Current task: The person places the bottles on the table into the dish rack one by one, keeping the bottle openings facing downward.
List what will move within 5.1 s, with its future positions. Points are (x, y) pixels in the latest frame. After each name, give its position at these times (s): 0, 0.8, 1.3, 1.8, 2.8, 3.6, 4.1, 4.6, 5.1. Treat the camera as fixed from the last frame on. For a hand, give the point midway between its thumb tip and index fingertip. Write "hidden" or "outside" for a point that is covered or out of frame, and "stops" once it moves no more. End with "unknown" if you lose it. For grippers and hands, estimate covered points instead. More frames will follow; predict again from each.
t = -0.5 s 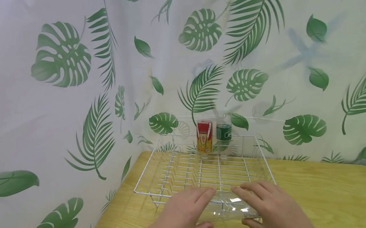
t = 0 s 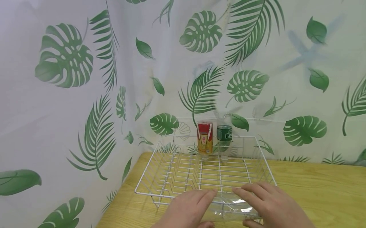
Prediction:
clear plastic bottle with blue markings: (223, 207) (229, 189) (236, 200) (231, 203) (241, 198) (244, 199) (247, 198) (256, 189) (257, 155)
left hand: (220, 199) (222, 195) (229, 202) (231, 201) (207, 178) (167, 162) (156, 164) stops
right hand: (236, 198) (254, 174) (239, 173) (227, 178) (238, 173) (239, 174) (244, 173) (258, 160) (259, 126)

